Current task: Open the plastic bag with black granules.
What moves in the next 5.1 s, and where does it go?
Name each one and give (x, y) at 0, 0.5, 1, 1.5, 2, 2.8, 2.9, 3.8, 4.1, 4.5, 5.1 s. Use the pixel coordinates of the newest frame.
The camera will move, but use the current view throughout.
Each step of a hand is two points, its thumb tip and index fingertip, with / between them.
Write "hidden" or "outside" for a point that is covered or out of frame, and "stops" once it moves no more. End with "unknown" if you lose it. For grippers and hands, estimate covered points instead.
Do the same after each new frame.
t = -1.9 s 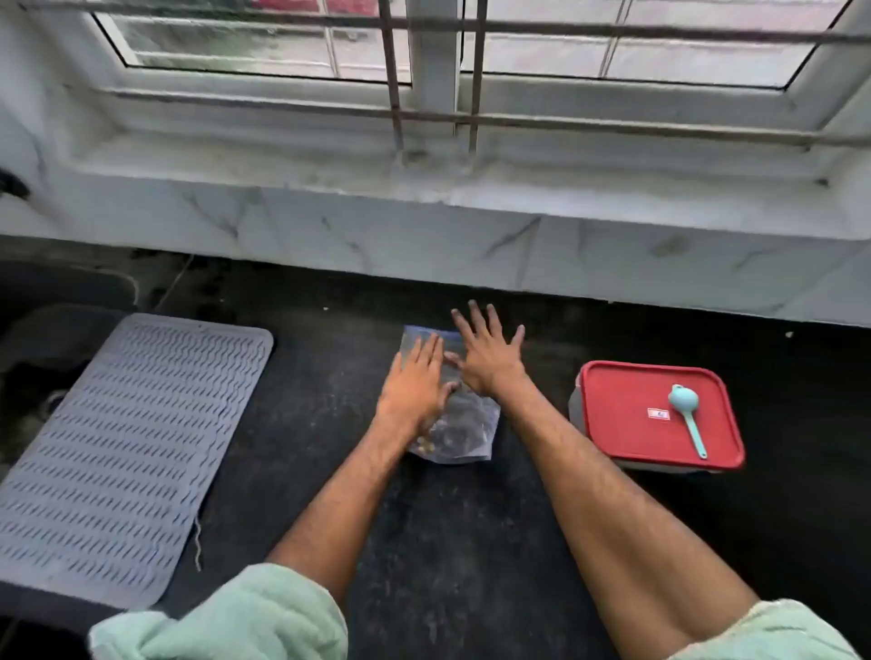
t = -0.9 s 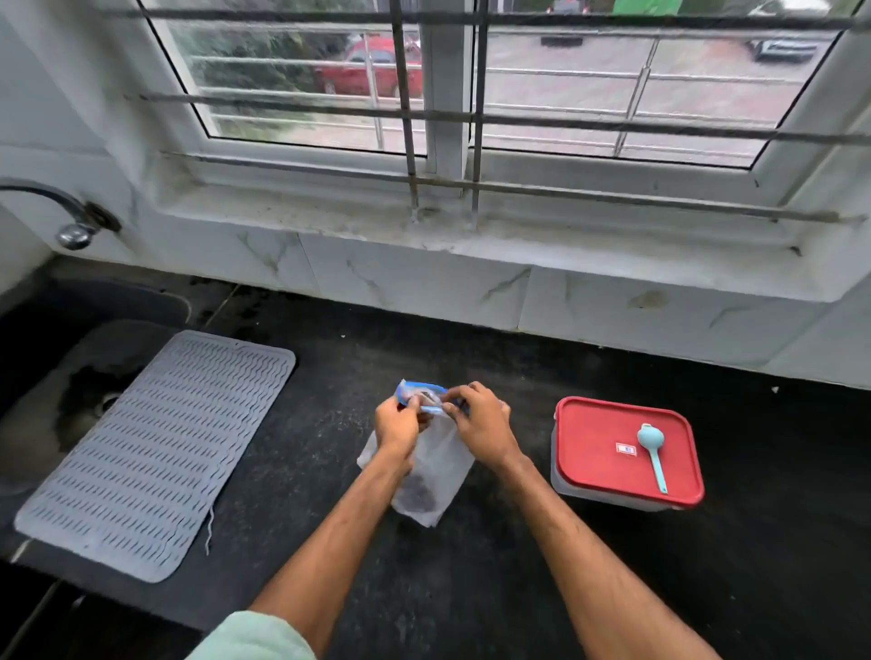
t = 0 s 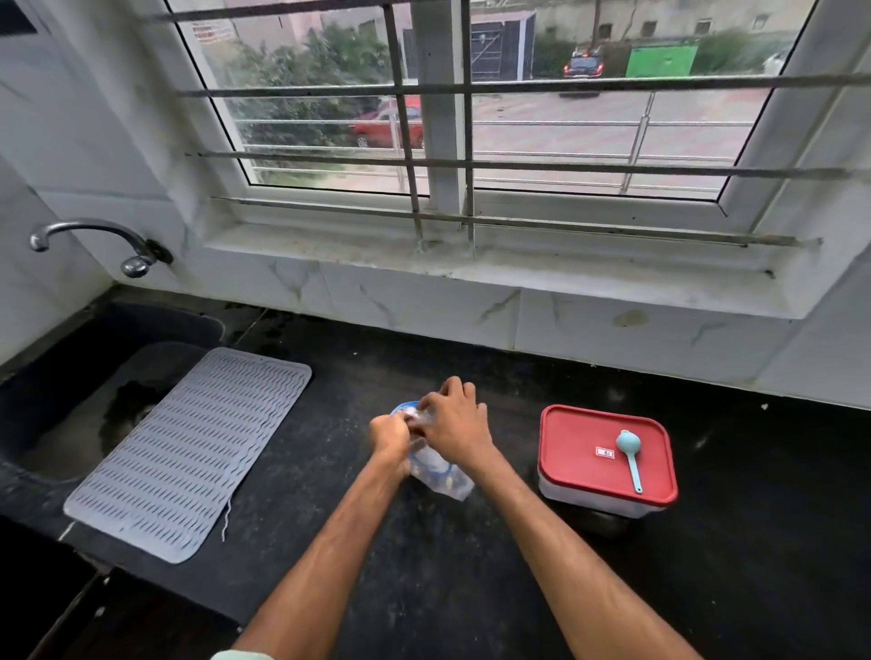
blue-zip plastic bag of black granules: (433, 463) (427, 431) (417, 425) (429, 431) (424, 427) (441, 427) (446, 428) (442, 426) (425, 409) (427, 414) (441, 429)
left hand: (409, 423)/(422, 416) (436, 387)/(419, 399) (402, 385)/(417, 402) (413, 426)/(408, 421) (405, 414)/(413, 420) (448, 446)/(437, 452) (436, 460)/(427, 445) (426, 394)/(433, 402) (405, 396)/(412, 399) (401, 414)/(424, 409) (430, 392)/(427, 404)
right hand: (417, 420)/(423, 412) (444, 409)/(434, 415) (415, 417)/(422, 402) (443, 404)/(440, 422) (438, 425)/(432, 416) (461, 421)/(452, 409) (468, 410)/(459, 402) (443, 391)/(442, 405) (435, 400)/(452, 382) (450, 396)/(453, 388) (446, 384)/(445, 384)

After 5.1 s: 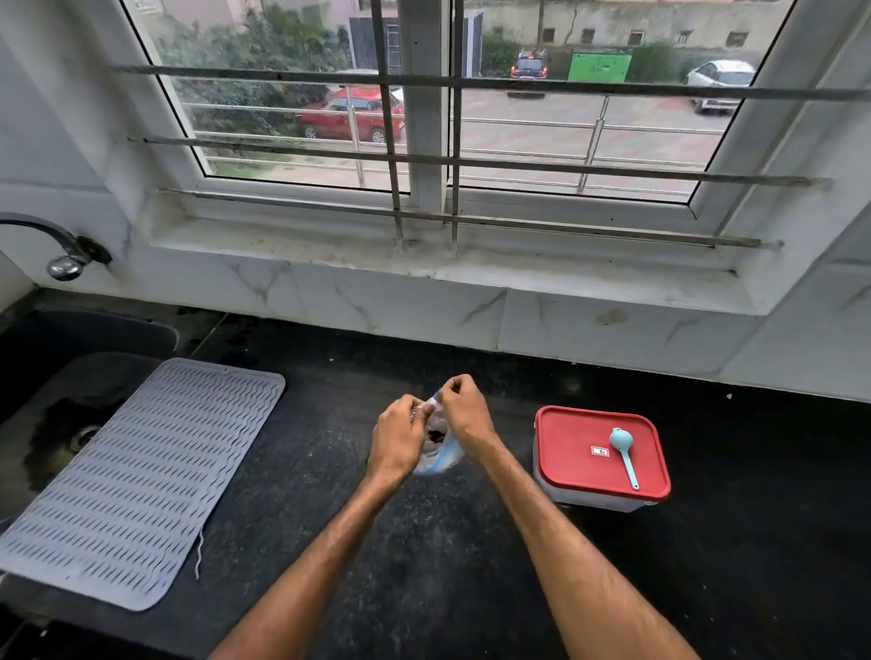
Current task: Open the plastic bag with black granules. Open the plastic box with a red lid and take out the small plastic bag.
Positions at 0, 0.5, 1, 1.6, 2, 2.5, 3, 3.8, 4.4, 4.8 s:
blue-zip plastic bag of black granules: (437, 438) (426, 438) (417, 455) (417, 462) (417, 463) (420, 456) (411, 451) stops
red rectangular lid: (602, 453) (602, 453) (602, 453) (602, 453) (602, 453) (602, 453) (602, 453) (610, 463) (594, 475) (597, 473)
clear plastic box: (596, 480) (596, 480) (596, 480) (596, 480) (596, 480) (596, 480) (596, 480) (599, 493) (585, 506) (587, 497)
light blue measuring spoon: (625, 455) (625, 455) (625, 455) (625, 455) (625, 455) (625, 455) (625, 455) (697, 497) (683, 518) (683, 518)
left hand: (427, 401)/(423, 413) (423, 413)/(408, 424) (393, 437)/(396, 427) (388, 444)/(390, 437) (400, 445)/(389, 439) (400, 446)/(403, 426) (480, 426)/(485, 382) (615, 516)/(598, 447) (574, 534)/(533, 423) (564, 513)/(542, 433)
right hand: (442, 391)/(440, 391) (446, 427)/(432, 411) (430, 448)/(444, 409) (425, 453)/(447, 432) (429, 457)/(438, 450) (428, 450)/(431, 426) (518, 405)/(533, 381) (687, 496)/(697, 482) (615, 444)/(624, 421) (517, 502)/(543, 436)

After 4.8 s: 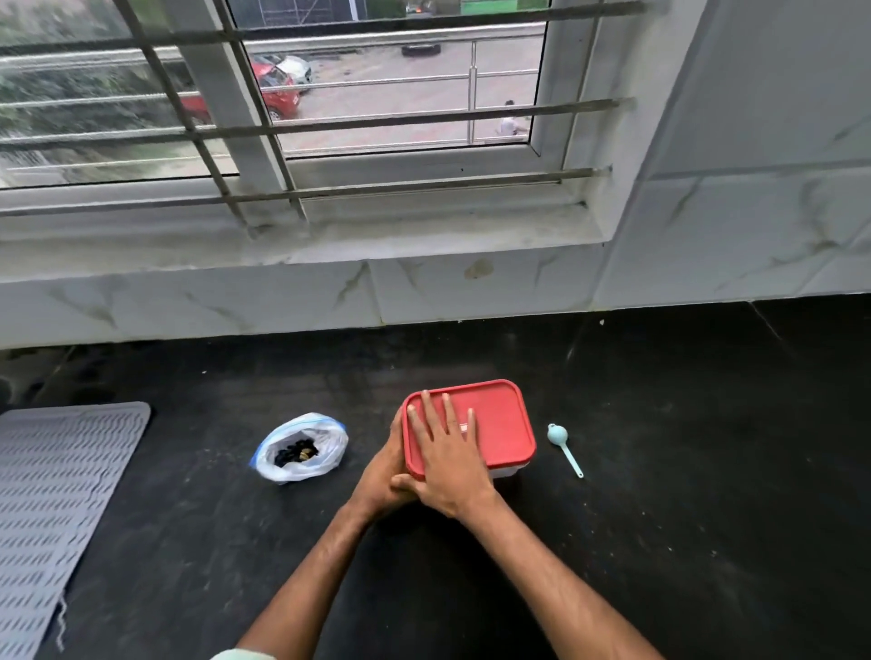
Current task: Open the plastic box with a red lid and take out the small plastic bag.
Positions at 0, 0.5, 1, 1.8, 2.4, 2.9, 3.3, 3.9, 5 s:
red rectangular lid: (470, 427) (465, 424) (515, 340) (508, 367) stops
clear plastic box: (470, 452) (463, 451) (462, 440) (468, 433) stops
small clear plastic bag: hidden hidden hidden hidden hidden hidden hidden (384, 414) (345, 415)
left hand: (443, 474)/(413, 401) (439, 481)/(414, 404) (438, 501)/(409, 400) (455, 431)/(422, 383) (463, 432)/(428, 387) (460, 429)/(426, 388) (455, 430)/(426, 388) (371, 386)/(376, 393) (334, 416)/(326, 427)
right hand: (393, 476)/(414, 404) (395, 437)/(411, 397) (551, 278)/(539, 289) (538, 362)/(552, 345) (494, 378)/(497, 351) (500, 425)/(491, 424) (491, 417)/(488, 397) (373, 384)/(387, 387) (359, 383)/(361, 375)

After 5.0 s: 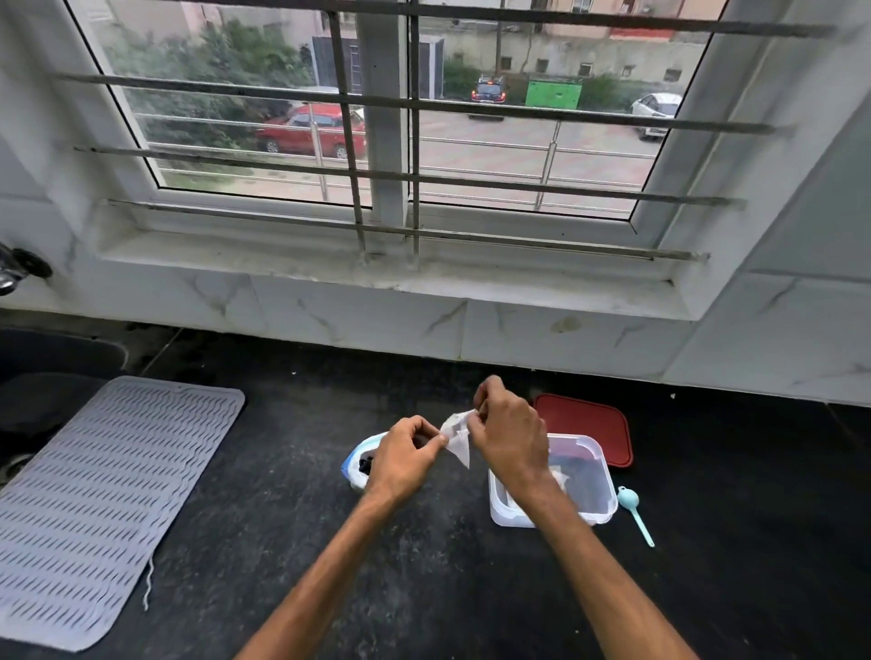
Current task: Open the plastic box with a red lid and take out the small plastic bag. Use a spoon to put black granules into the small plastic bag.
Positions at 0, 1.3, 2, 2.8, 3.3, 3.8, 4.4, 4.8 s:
light blue measuring spoon: (634, 513) (634, 513) (634, 513) (633, 507) (632, 504) (632, 462) (573, 429) (547, 488)
small clear plastic bag: (459, 435) (448, 439) (463, 460) (493, 514) (509, 525) (490, 518) (498, 517) (502, 510)
left hand: (446, 435)/(439, 444) (459, 444)/(450, 441) (482, 457)/(469, 445) (535, 513)/(494, 488) (555, 522)/(497, 488) (528, 520)/(465, 493) (528, 521)/(486, 493) (527, 509)/(495, 491)
right hand: (477, 409)/(480, 402) (444, 443)/(452, 439) (468, 468)/(461, 454) (584, 483)/(587, 473) (627, 511)/(641, 499) (628, 467)/(639, 459) (563, 434)/(573, 415) (523, 497)/(530, 485)

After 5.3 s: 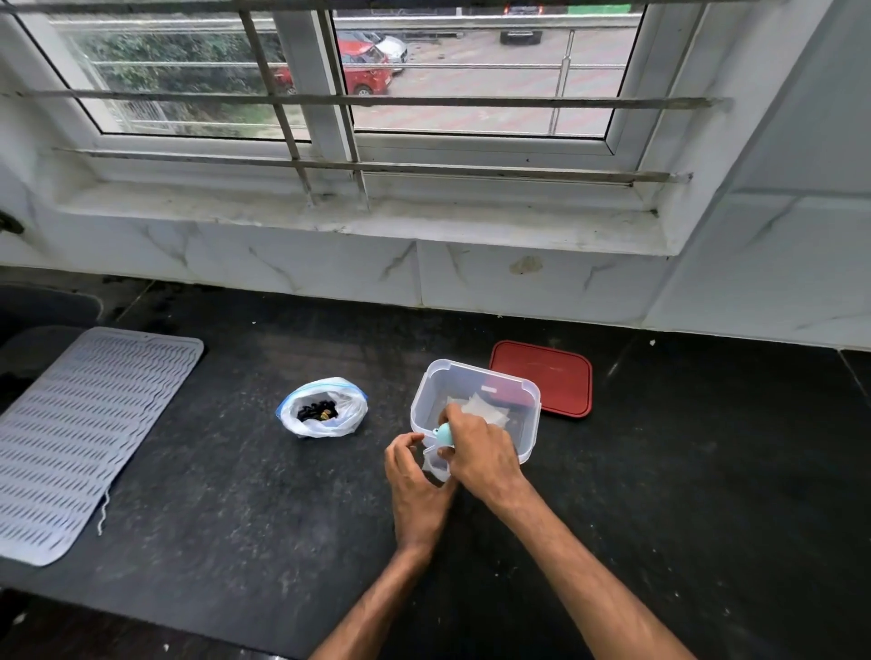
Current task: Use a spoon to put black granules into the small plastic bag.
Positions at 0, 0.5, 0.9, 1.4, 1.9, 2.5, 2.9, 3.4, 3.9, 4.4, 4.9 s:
blue-zip plastic bag of black granules: (323, 408) (323, 408) (323, 408) (323, 408) (323, 408) (323, 408) (326, 423) (328, 426) (327, 428) (328, 427) (321, 431)
light blue measuring spoon: (449, 438) (461, 429) (457, 419) (456, 418) (469, 406) (362, 412) (297, 413) (296, 412) (305, 413) (306, 414) (297, 425)
left hand: (461, 461)/(425, 435) (473, 480)/(421, 436) (461, 476)/(413, 434) (458, 464)/(421, 450) (465, 471)/(420, 439) (314, 414)/(291, 451) (314, 421)/(299, 433) (311, 428)/(301, 418) (316, 414)/(306, 409) (318, 422)/(307, 412) (313, 419)/(297, 416)
right hand: (439, 447)/(447, 422) (442, 446)/(453, 412) (442, 425)/(453, 403) (453, 423)/(453, 410) (459, 406)/(464, 397) (378, 416)/(387, 415) (332, 416)/(339, 419) (334, 425)/(336, 437) (333, 426)/(333, 435) (339, 429)/(336, 440) (335, 435)/(329, 441)

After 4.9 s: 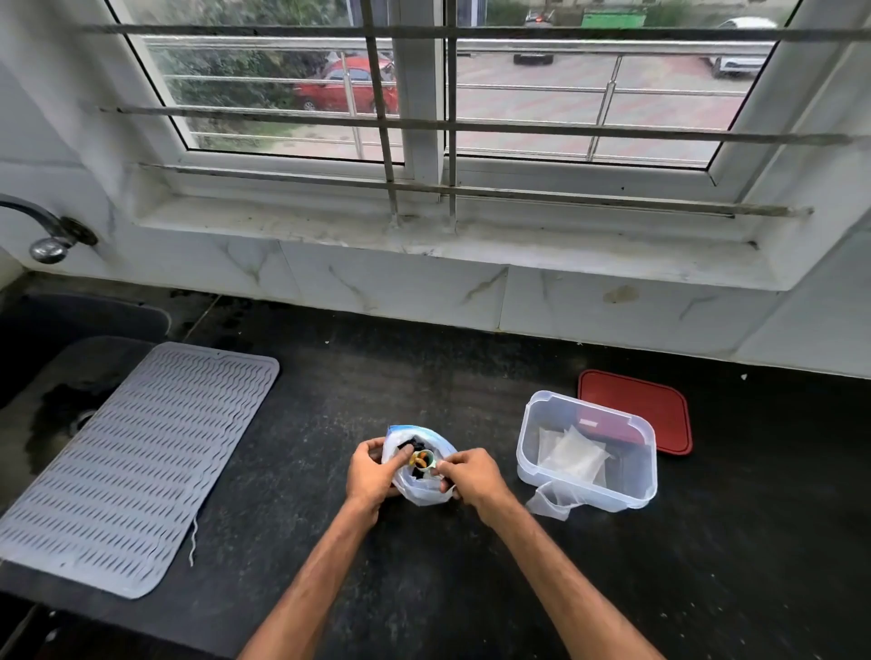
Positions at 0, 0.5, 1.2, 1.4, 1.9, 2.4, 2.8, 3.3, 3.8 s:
light blue measuring spoon: (430, 464) (457, 455) (591, 499) (583, 501) (588, 496) (513, 471) (432, 458) stops
left hand: (412, 449)/(390, 445) (385, 442)/(375, 425) (580, 513)/(551, 491) (578, 519)/(558, 497) (587, 519)/(550, 491) (449, 468)/(413, 455) (411, 475)/(392, 482) (412, 467)/(407, 445) (408, 461)/(407, 454)
right hand: (439, 468)/(432, 475) (468, 458)/(458, 468) (601, 499)/(596, 512) (591, 504)/(590, 503) (595, 506)/(595, 497) (516, 472)/(512, 474) (434, 453)/(437, 454) (432, 453)/(427, 465) (432, 450)/(422, 465)

